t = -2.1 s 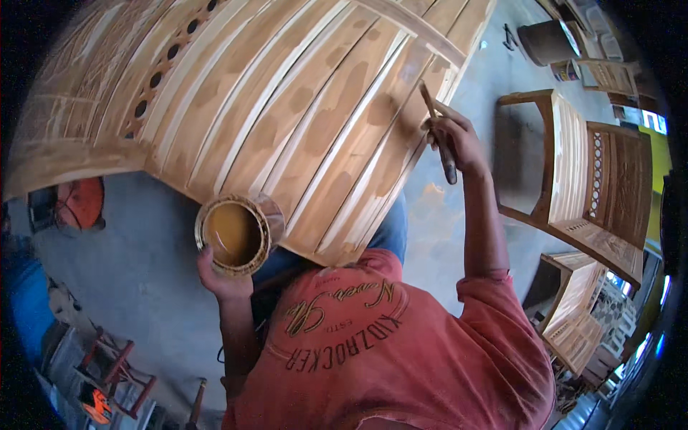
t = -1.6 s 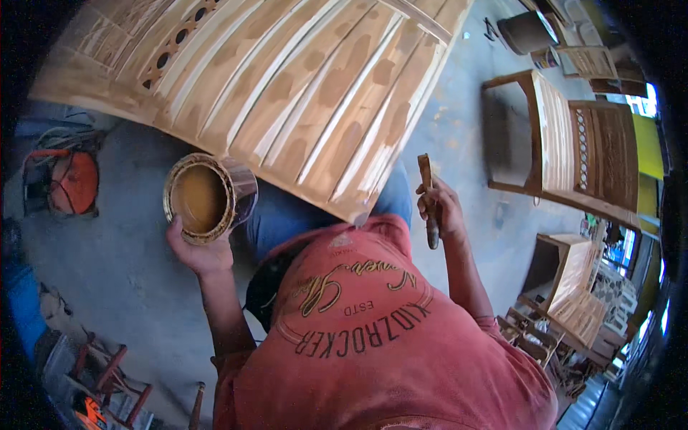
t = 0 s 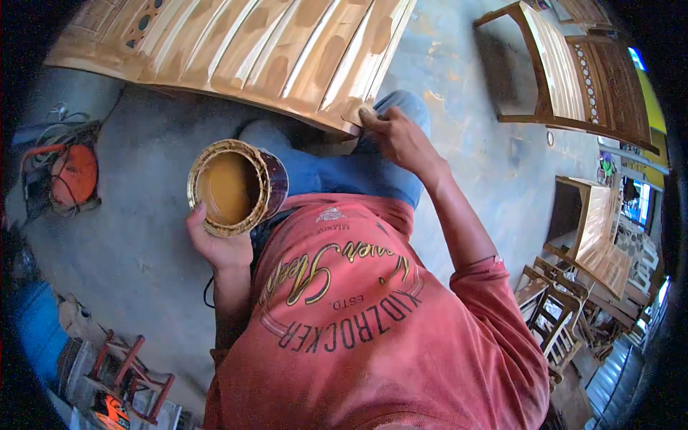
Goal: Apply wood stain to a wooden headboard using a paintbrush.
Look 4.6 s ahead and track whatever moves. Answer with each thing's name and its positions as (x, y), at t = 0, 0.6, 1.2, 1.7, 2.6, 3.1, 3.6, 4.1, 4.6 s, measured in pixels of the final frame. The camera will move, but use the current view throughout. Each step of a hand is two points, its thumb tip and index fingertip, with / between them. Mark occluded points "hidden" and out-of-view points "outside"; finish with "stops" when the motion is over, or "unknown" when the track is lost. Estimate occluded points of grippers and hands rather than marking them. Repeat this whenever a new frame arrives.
open can of wood stain: (235, 187) (230, 190) (228, 191) (230, 188) (278, 181) (341, 179) (487, 143) (481, 107) (345, 109)
paintbrush: (381, 131) (368, 168) (373, 173) (358, 156) (363, 168) (398, 197) (509, 192) (512, 141) (436, 105)
left hand: (200, 206)/(215, 177) (195, 209)/(211, 180) (195, 208)/(210, 178) (197, 209)/(209, 181) (238, 197)/(246, 177) (302, 168)/(316, 142) (349, 53)/(340, 61) (384, 64)/(373, 66) (311, 114)/(327, 94)
right hand: (379, 133)/(370, 121) (362, 159)/(365, 151) (368, 147)/(373, 138) (348, 143)/(351, 137) (341, 156)/(341, 159) (389, 182)/(378, 183) (526, 167)/(510, 162) (515, 118)/(502, 122) (420, 81)/(408, 90)

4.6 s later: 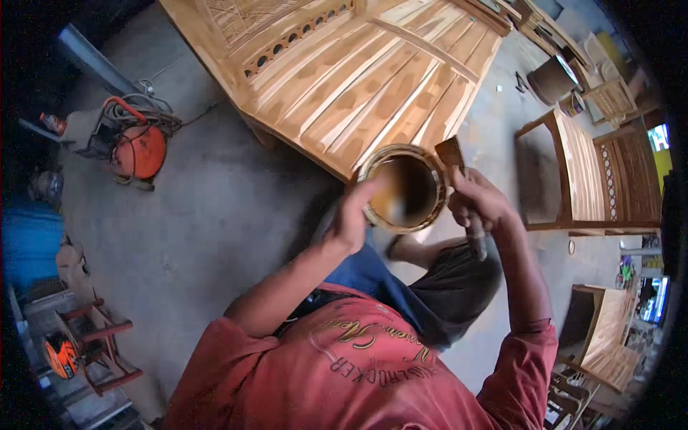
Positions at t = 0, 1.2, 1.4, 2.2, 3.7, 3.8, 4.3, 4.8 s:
open can of wood stain: (401, 188) (310, 174) (308, 183) (305, 196) (302, 205) (298, 206) (289, 194) (342, 216)
paintbrush: (464, 197) (376, 76) (374, 70) (384, 80) (333, 134) (330, 124) (352, 158) (402, 231)
left hand: (378, 184)/(391, 175) (283, 176)/(298, 157) (283, 185)/(295, 168) (277, 211)/(286, 188) (270, 213)/(279, 198) (267, 212)/(279, 197) (257, 192)/(274, 180) (308, 199)/(331, 189)
right hand: (456, 177)/(447, 184) (374, 75)/(364, 72) (365, 69)/(365, 70) (368, 72)/(369, 70) (312, 124)/(314, 119) (311, 119)/(316, 117) (327, 151)/(333, 157) (379, 220)/(380, 218)

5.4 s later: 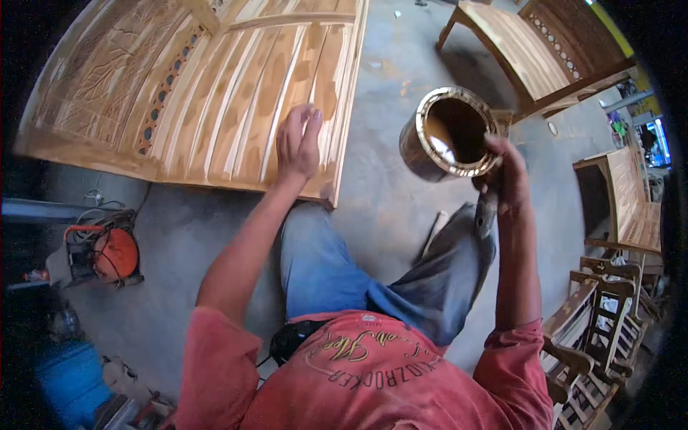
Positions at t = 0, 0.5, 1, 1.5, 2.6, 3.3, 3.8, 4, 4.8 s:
open can of wood stain: (450, 134) (443, 83) (429, 12) (403, 5) (369, 47) (368, 34) (337, 36) (320, 32) (332, 56)
paintbrush: (493, 175) (476, 94) (463, 14) (430, 1) (411, 31) (383, 2) (392, 13) (378, 12) (370, 25)
left hand: (314, 115)/(314, 110) (337, 117)/(306, 95) (345, 125)/(311, 104) (345, 116)/(312, 98) (348, 53)/(347, 52) (353, 39)/(347, 44) (321, 41)/(318, 40) (303, 36)/(299, 37) unknown
right hand: (489, 138)/(478, 143) (468, 78)/(466, 87) (450, 5)/(448, 13) outside/(421, 5) (399, 25)/(399, 37) outside (406, 10)/(399, 15) (390, 11)/(379, 14) (381, 26)/(367, 25)

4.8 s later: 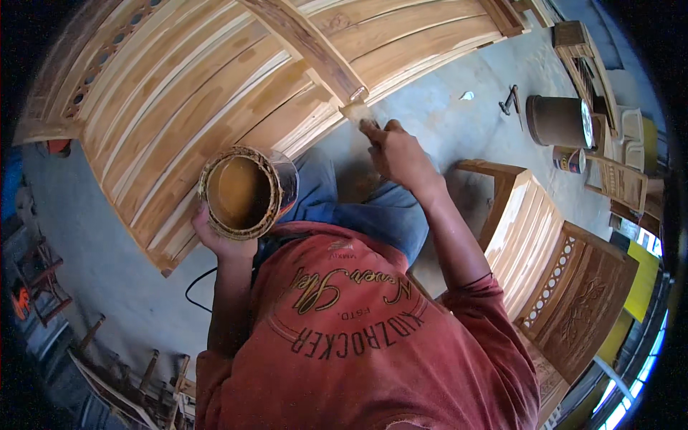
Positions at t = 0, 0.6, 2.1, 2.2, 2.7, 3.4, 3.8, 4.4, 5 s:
open can of wood stain: (243, 172) (240, 196) (257, 196) (252, 202) (271, 175) (285, 167) (279, 203) (286, 212) (285, 213)
paintbrush: (371, 130) (366, 137) (368, 74) (364, 92) (356, 27) (327, 11) (327, 11) (379, 64) (324, 1)
right hand: (381, 146)/(370, 125) (357, 132)/(355, 123) (351, 70)/(344, 62) (348, 90)/(339, 82) (364, 27)/(335, 20) (327, 18)/(300, 26) (313, 20)/(304, 15) (356, 65)/(335, 58) (322, 7)/(294, 13)

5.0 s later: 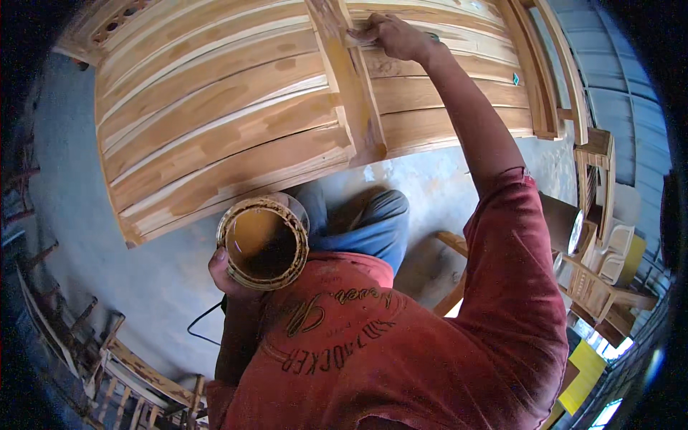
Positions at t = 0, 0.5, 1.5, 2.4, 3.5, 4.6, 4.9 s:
open can of wood stain: (263, 242) (268, 239) (261, 243) (271, 238) (266, 235) (303, 169) (303, 155)
paintbrush: (387, 38) (390, 45) (393, 78) (397, 162) (381, 45) (338, 156) (343, 156)
left hand: (219, 252)/(235, 223) (225, 247)/(243, 221) (214, 255)/(231, 227) (226, 247)/(243, 220) (218, 242)/(238, 215) (266, 173)/(272, 155) (257, 158)/(270, 142)
right hand: (382, 42)/(353, 36) (387, 50)/(368, 41) (399, 84)/(374, 69) (379, 151)/(374, 136) (358, 38)/(368, 38) (330, 167)/(309, 153) (366, 158)/(355, 153)

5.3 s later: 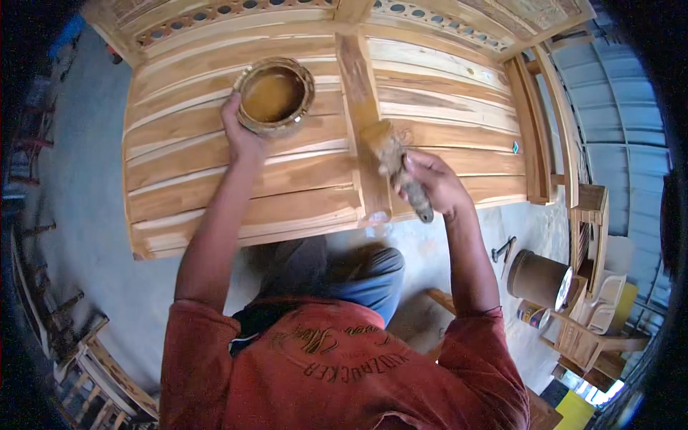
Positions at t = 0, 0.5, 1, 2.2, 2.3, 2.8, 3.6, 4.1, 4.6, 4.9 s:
open can of wood stain: (273, 97) (254, 84) (252, 87) (258, 84) stops
paintbrush: (397, 169) (396, 53) (378, 40) (379, 77) (390, 68) (369, 40) (381, 114) (381, 68) (388, 82) (369, 71)
left hand: (230, 99)/(247, 86) (215, 85)/(227, 73) (215, 91)/(224, 77) (218, 85)/(230, 71) (217, 87)/(229, 72) (218, 89)/(227, 73) (220, 83)/(231, 68) stops
right hand: (405, 162)/(391, 165) (390, 58)/(370, 45) (373, 41)/(355, 37) (360, 72)/(360, 64) (369, 64)/(368, 56) (373, 43)/(357, 42) (364, 103)/(366, 95) (379, 70)/(356, 67) (391, 76)/(367, 75) (364, 74)/(359, 66)

